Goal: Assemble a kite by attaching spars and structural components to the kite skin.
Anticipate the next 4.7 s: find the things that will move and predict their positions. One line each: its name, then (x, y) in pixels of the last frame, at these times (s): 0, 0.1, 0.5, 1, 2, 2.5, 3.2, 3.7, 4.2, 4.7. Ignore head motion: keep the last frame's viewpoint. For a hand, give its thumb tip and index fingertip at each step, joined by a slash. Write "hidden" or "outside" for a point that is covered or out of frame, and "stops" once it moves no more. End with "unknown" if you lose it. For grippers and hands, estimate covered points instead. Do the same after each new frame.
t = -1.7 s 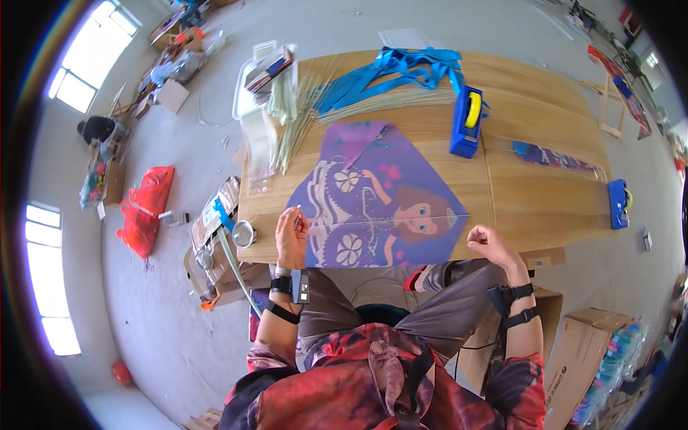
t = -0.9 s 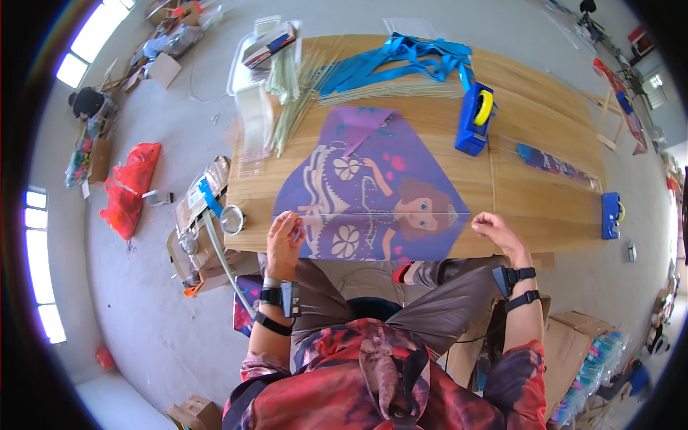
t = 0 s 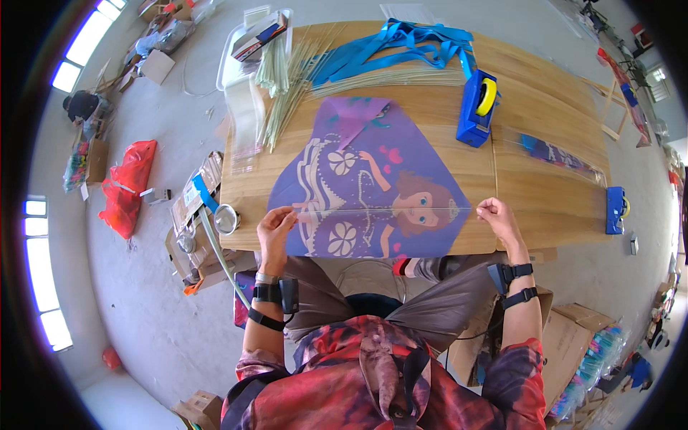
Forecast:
left hand: (291, 213)/(290, 209) (293, 214)/(293, 210) (295, 212)/(295, 210) (296, 214)/(285, 202) (295, 213)/(285, 205) (295, 213)/(284, 206) (297, 212)/(286, 205) (299, 212)/(287, 204) (291, 212)/(284, 205) (309, 232)/(299, 210)

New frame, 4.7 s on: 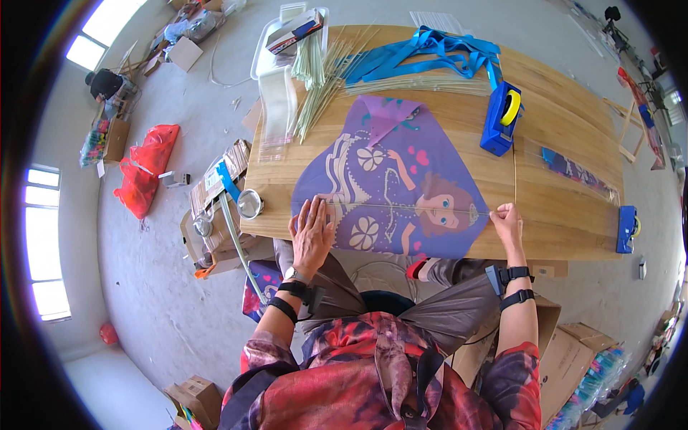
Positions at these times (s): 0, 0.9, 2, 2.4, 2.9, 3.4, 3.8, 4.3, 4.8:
purple princess kite skin: (387, 193) (387, 193) (389, 194) (391, 191) (396, 186) (366, 205) (400, 268) (393, 271) (422, 277)
left hand: (331, 224)/(323, 202) (425, 245)/(426, 207) (347, 234)/(338, 201) (335, 228)/(320, 202) (365, 239)/(359, 209) (471, 221)/(467, 196) (461, 210)/(461, 196) (438, 210)/(436, 198) (474, 199)/(475, 185)

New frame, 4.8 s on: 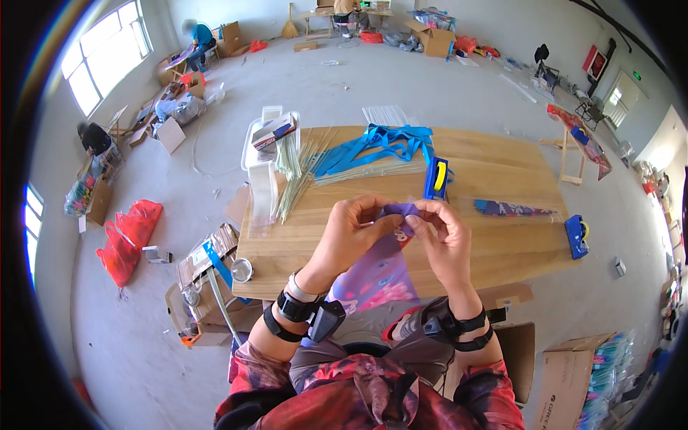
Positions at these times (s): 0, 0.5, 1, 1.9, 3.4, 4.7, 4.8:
left hand: (398, 218)/(399, 212) (407, 220)/(413, 219) (411, 222)/(419, 218) (407, 226)/(410, 224) (387, 228)/(391, 224) (375, 225)/(384, 221) (375, 225)/(384, 220)
right hand: (409, 218)/(412, 209) (423, 211)/(419, 203) (427, 220)/(422, 206) (413, 211)/(419, 211) (442, 202)/(442, 204) (408, 209)/(393, 218) (408, 209)/(393, 218)

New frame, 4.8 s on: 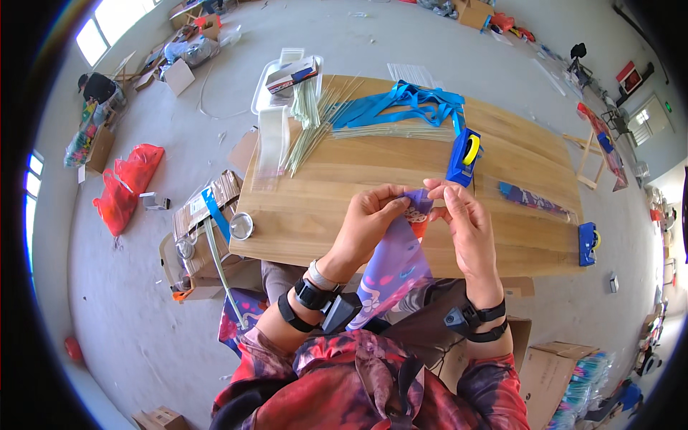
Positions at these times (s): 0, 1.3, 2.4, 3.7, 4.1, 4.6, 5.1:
purple princess kite skin: (396, 263) (394, 266) (393, 269) (393, 271) (392, 273) (411, 232) (404, 190)
left hand: (407, 199)/(416, 195) (408, 201)/(418, 195) (417, 206)/(418, 203) (419, 206)/(421, 207) (421, 212)/(422, 208) (414, 161)/(422, 137) (353, 160)/(359, 137)
right hand: (450, 190)/(429, 196) (439, 195)/(428, 196) (425, 208)/(428, 199) (431, 207)/(434, 194) (426, 204)/(429, 196) (466, 139)/(470, 142) (506, 136)/(502, 139)

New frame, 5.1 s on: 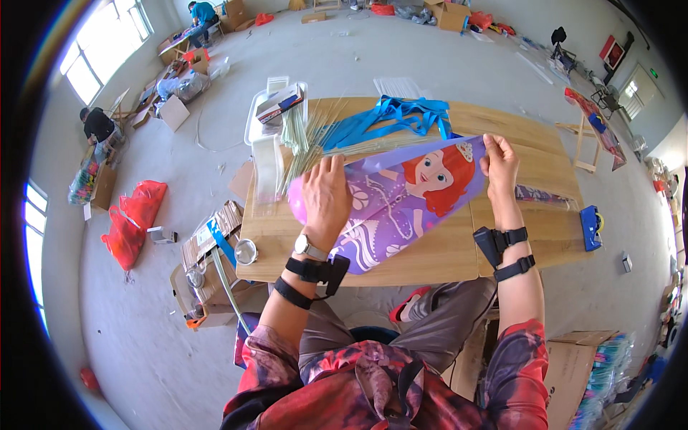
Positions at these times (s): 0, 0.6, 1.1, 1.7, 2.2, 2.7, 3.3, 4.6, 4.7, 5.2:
purple princess kite skin: (392, 202) (413, 144) (397, 193) (396, 207) (394, 203) (395, 203) (395, 203) (382, 211) stops
thin white kite spar: hidden hidden hidden hidden hidden hidden hidden (335, 232) (339, 231) (354, 242)
left hand: (339, 180)/(341, 158) (338, 193)/(345, 180) (328, 251)/(333, 245) (335, 282)/(332, 258) (325, 257)/(319, 240) (312, 172)/(310, 169) (306, 170)/(306, 172) (309, 272)/(305, 271) (310, 272)/(307, 271) (318, 275)/(316, 274)
right hand: (484, 135)/(481, 139) (541, 167)/(539, 162) (457, 260)/(456, 253) (451, 259)/(455, 248) (412, 261)/(419, 239) (418, 263)/(420, 245) (418, 263)/(420, 246) (420, 191)/(428, 169) (402, 212)/(403, 191) (417, 240)/(413, 226)

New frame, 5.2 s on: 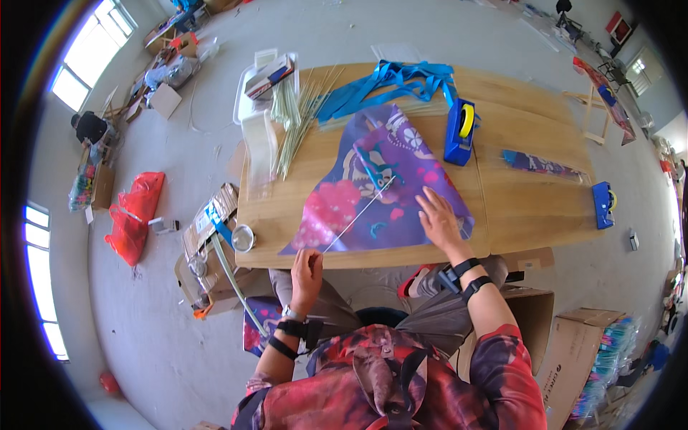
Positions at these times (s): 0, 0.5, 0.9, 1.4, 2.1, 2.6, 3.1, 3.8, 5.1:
thin white kite spar: (356, 218) (379, 227) (357, 244) (356, 242) (384, 261) (369, 264) (371, 246) stops
left hand: (320, 256)/(317, 256) (336, 258)/(341, 245) (320, 266)/(328, 252) (313, 267)/(320, 254) (343, 277)/(351, 266) (352, 269)/(353, 263) (349, 252)/(351, 249) (350, 250)/(353, 248) (347, 247)/(347, 239)
right hand: (424, 213)/(419, 198) (432, 227)/(439, 211) (422, 242)/(429, 224) (419, 239)/(425, 223) (443, 237)/(433, 237) (432, 244)/(427, 245) (435, 247)/(434, 240) (420, 253)/(417, 238) (420, 254)/(415, 239)

